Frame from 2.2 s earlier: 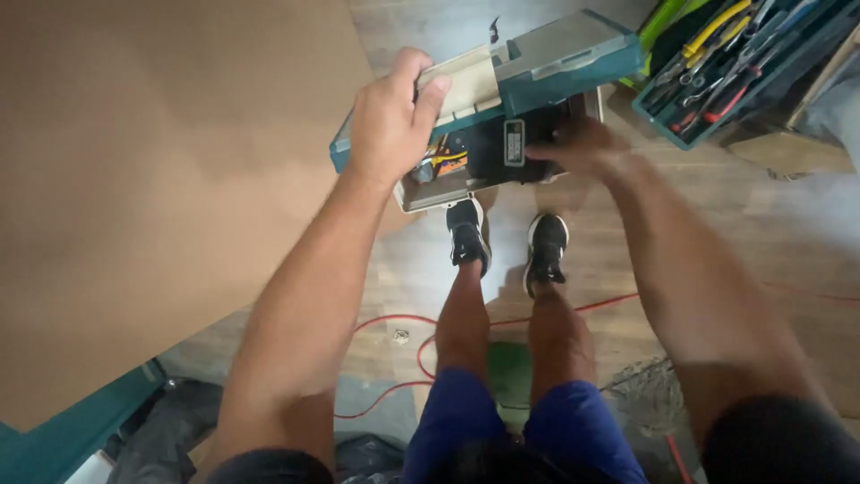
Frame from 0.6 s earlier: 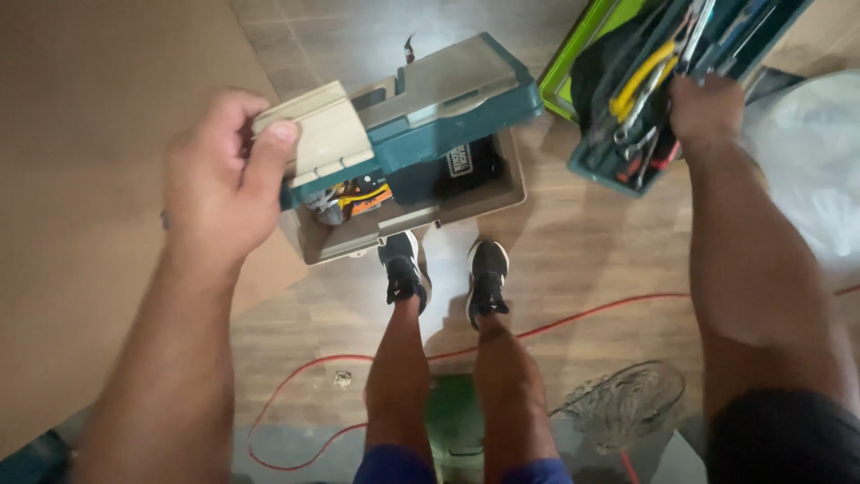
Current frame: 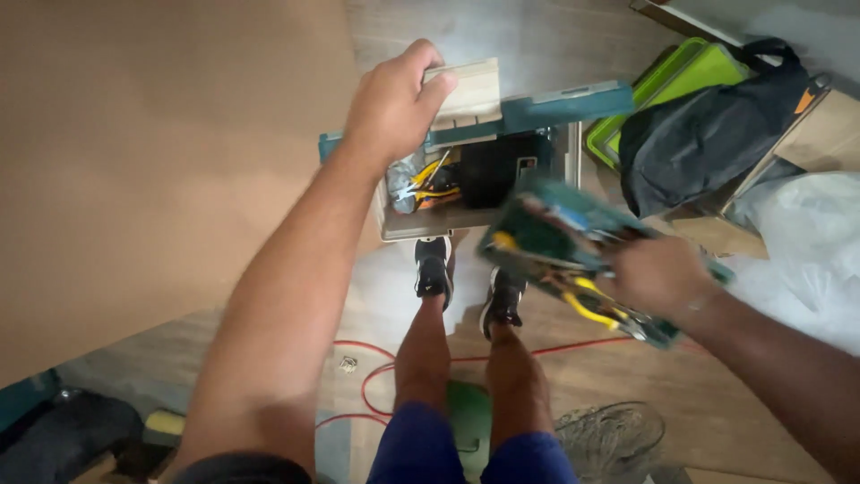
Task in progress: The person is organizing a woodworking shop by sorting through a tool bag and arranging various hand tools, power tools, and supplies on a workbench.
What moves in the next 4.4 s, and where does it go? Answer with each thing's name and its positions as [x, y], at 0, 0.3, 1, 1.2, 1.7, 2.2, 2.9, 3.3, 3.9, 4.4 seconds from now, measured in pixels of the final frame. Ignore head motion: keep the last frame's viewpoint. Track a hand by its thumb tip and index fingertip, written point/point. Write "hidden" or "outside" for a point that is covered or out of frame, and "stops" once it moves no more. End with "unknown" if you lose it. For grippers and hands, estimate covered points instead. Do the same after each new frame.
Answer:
teal-lidded toolbox: [477, 151] [482, 142] [486, 148] [489, 162] [495, 178] [530, 192] [530, 192] hidden hidden hidden
teal tray of hand tools: [598, 262] [500, 207] [479, 186] [538, 198] hidden hidden hidden hidden hidden hidden
left hand: [450, 75]/[435, 78] [455, 75]/[438, 78] [455, 88]/[440, 89] [459, 150]/[448, 138] [487, 268]/[486, 262] outside outside outside outside outside
right hand: [598, 278]/[622, 279] [509, 224]/[526, 225] [475, 180]/[478, 183] [455, 219]/[451, 206] [570, 355]/[564, 364] outside outside outside outside outside

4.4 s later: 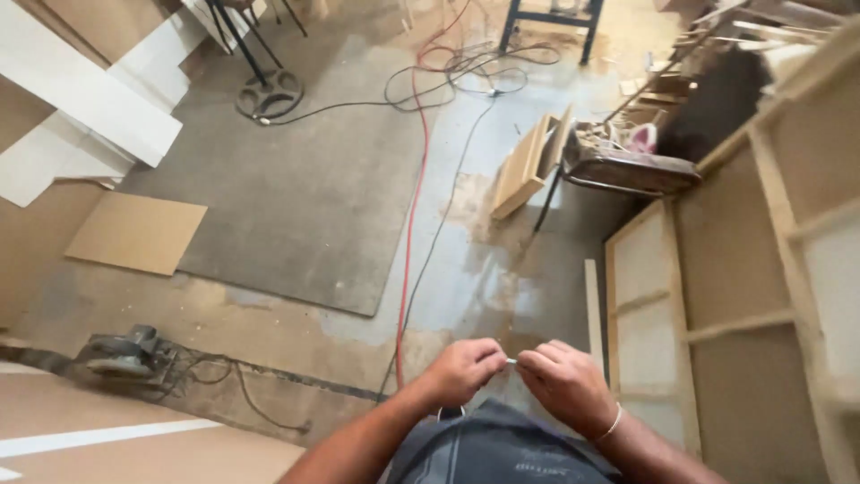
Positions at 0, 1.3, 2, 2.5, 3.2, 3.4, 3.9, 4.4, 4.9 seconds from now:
small hex key: [511, 360] outside outside outside outside outside outside hidden hidden
left hand: [505, 360]/[496, 372] outside outside outside outside outside outside outside outside
right hand: [519, 364]/[526, 366] outside outside outside outside outside outside outside outside

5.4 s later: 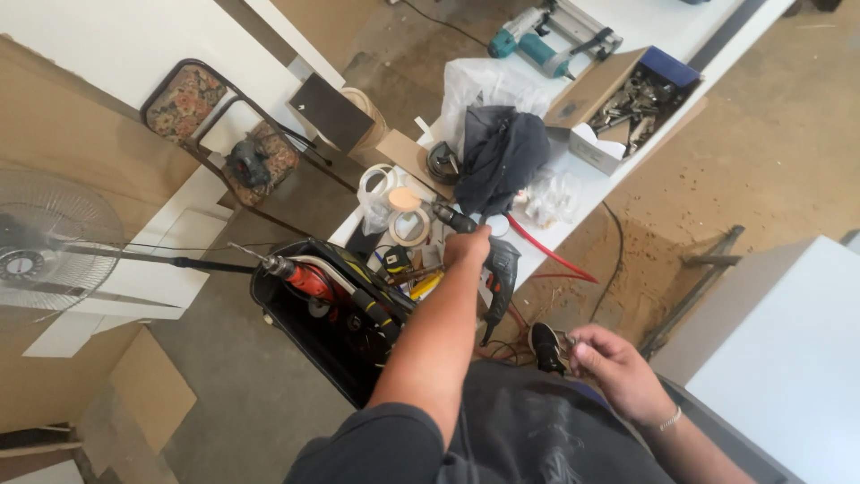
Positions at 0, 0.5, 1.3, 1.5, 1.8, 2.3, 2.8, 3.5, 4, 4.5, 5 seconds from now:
grey corded drill with orange switch: [494, 253] [417, 301] outside [294, 477] [305, 461] outside [290, 473] [294, 471] [305, 468] [315, 473] [319, 467]
countersink drill bit: [571, 340] [517, 270] [440, 238] hidden hidden hidden hidden hidden hidden hidden hidden
metal chuck key: hidden hidden hidden hidden hidden hidden [216, 457] [265, 394] [268, 387] [263, 399] [305, 398]
twist drill bit: hidden [394, 182] [177, 457] [206, 424] [218, 401] [182, 438] [213, 398] [227, 392] [237, 391] [244, 388] [257, 383]
left hand: [485, 225]/[465, 244] [405, 289]/[422, 266] outside/[254, 481] outside/[273, 446] [253, 463]/[282, 439] outside/[236, 477] [224, 463]/[271, 415] [236, 450]/[279, 422] [237, 434]/[288, 429] [252, 421]/[300, 448] [262, 416]/[305, 442]
right hand: [577, 350]/[567, 347] [517, 276]/[522, 266] [445, 243]/[452, 234] [330, 315]/[333, 312] [361, 315]/[373, 306] [345, 333]/[349, 332] [221, 470]/[210, 468] [264, 407]/[274, 407] [269, 389]/[300, 438] [260, 414]/[302, 421] [293, 380]/[292, 381]

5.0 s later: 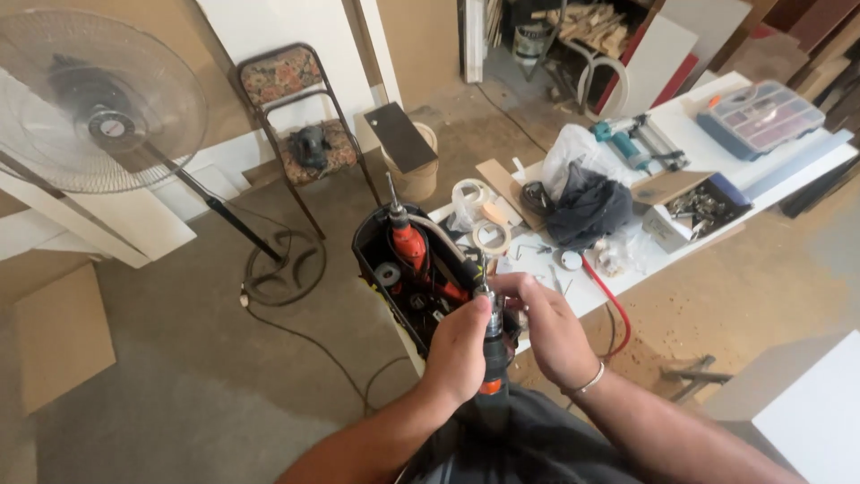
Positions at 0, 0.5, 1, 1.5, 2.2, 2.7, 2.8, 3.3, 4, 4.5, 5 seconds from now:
grey corded drill with orange switch: [493, 372] [520, 381] [511, 372] [508, 365] [505, 378] [506, 388] [507, 393] [505, 394] [508, 380] [517, 388] [516, 397]
metal chuck key: [511, 301] [552, 300] [536, 306] [561, 294] [538, 301] [527, 316] [528, 316] [533, 316] [540, 315] [558, 307] [554, 337]
twist drill bit: [484, 269] [522, 287] [516, 276] [520, 267] [511, 273] [510, 283] [509, 285] [517, 287] [519, 280] [536, 295] [532, 294]
left hand: [483, 298]/[504, 338] [524, 325]/[527, 334] [514, 300]/[527, 347] [521, 317]/[522, 316] [510, 314]/[536, 329] [504, 318]/[522, 344] [507, 320]/[514, 352] [510, 310]/[515, 354] [511, 314]/[528, 344] [526, 339]/[535, 345] [535, 349]/[531, 345]
right hand: [524, 275]/[486, 289] [538, 288]/[556, 338] [531, 300]/[548, 314] [563, 279]/[564, 302] [533, 308]/[536, 301] [542, 270]/[547, 319] [545, 277]/[542, 324] [524, 355]/[546, 342] [533, 338]/[541, 304] [566, 296]/[554, 310] [555, 336]/[555, 346]

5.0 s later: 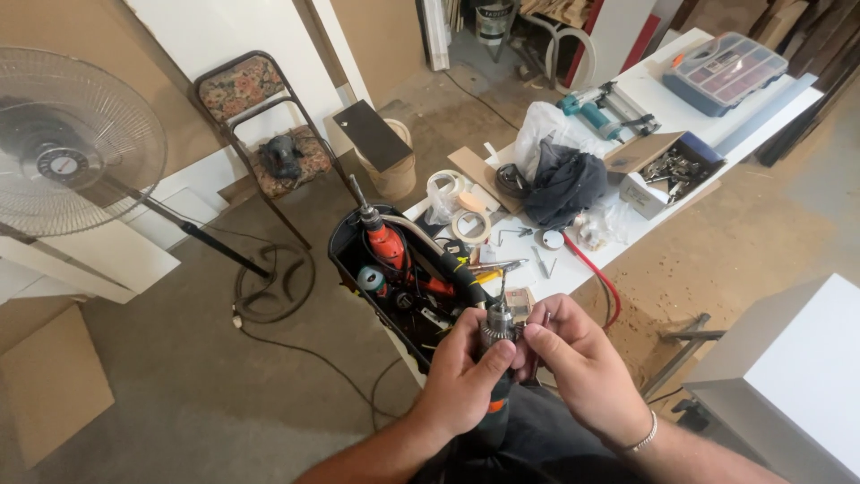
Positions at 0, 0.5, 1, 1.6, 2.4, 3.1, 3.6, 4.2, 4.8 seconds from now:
grey corded drill with orange switch: [497, 393] [503, 396] [505, 390] [501, 399] [467, 428] [488, 414] [503, 412] [505, 393] [505, 398]
metal chuck key: [529, 327] [532, 338] [539, 328] [526, 417] hidden hidden hidden hidden hidden
twist drill bit: [503, 285] [520, 296] [517, 293] [522, 304] [545, 246] [539, 258] stops
left hand: [510, 342]/[508, 337] [501, 337]/[521, 359] [506, 338]/[517, 349] [528, 365]/[507, 351] [444, 374]/[490, 375] [439, 385]/[470, 364] [454, 385]/[475, 364] [451, 359]/[462, 333] [464, 359]/[481, 344]
right hand: [530, 326]/[531, 335] [538, 362]/[537, 354] [539, 324]/[554, 291] [520, 387]/[510, 374] [537, 248]/[560, 272] [538, 275]/[543, 284] [556, 261]/[563, 277] [545, 244]/[532, 242] [532, 234]/[530, 239]

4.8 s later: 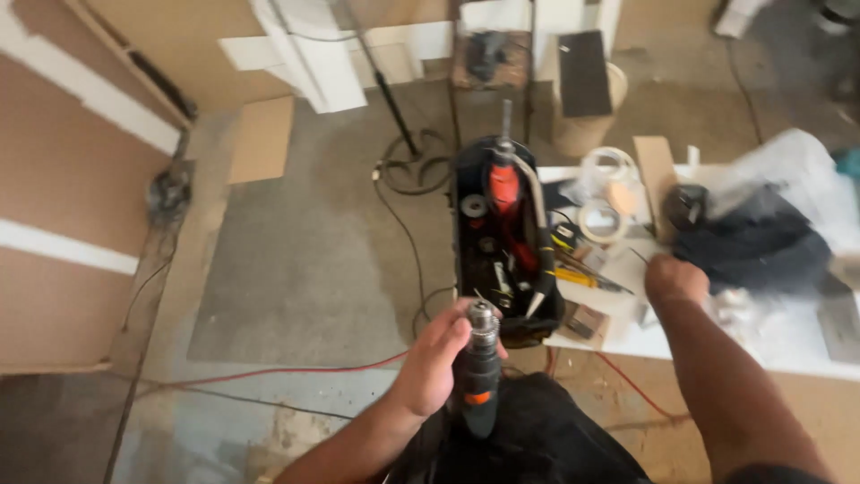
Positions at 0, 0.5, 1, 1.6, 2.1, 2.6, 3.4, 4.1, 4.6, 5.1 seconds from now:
grey corded drill with orange switch: [478, 376] [470, 372] [517, 367] [494, 417] [494, 417] [500, 423] [503, 409] [503, 406] [501, 403] [509, 398]
countersink drill bit: [652, 251] [646, 234] [612, 266] [509, 359] [479, 380] [495, 373] [492, 370] [488, 369] stops
metal chuck key: hidden hidden hidden hidden [532, 361] [554, 351] [549, 352] [550, 355] [549, 346] [548, 348]
left hand: [466, 320]/[498, 322] [492, 331]/[479, 322] [535, 397]/[530, 324] [507, 405]/[511, 366] [471, 358]/[513, 362] [509, 408]/[516, 382] [515, 390]/[518, 363] [509, 392]/[518, 363] [483, 353]/[525, 377] [516, 374]/[522, 361]
right hand: [663, 272]/[659, 276] [659, 240]/[659, 241] [542, 456]/[512, 440] [522, 364]/[509, 341] [496, 380]/[476, 365] [520, 363]/[500, 346] [513, 370]/[498, 350] [512, 370]/[490, 349] [510, 357]/[492, 342] [512, 360]/[491, 346]

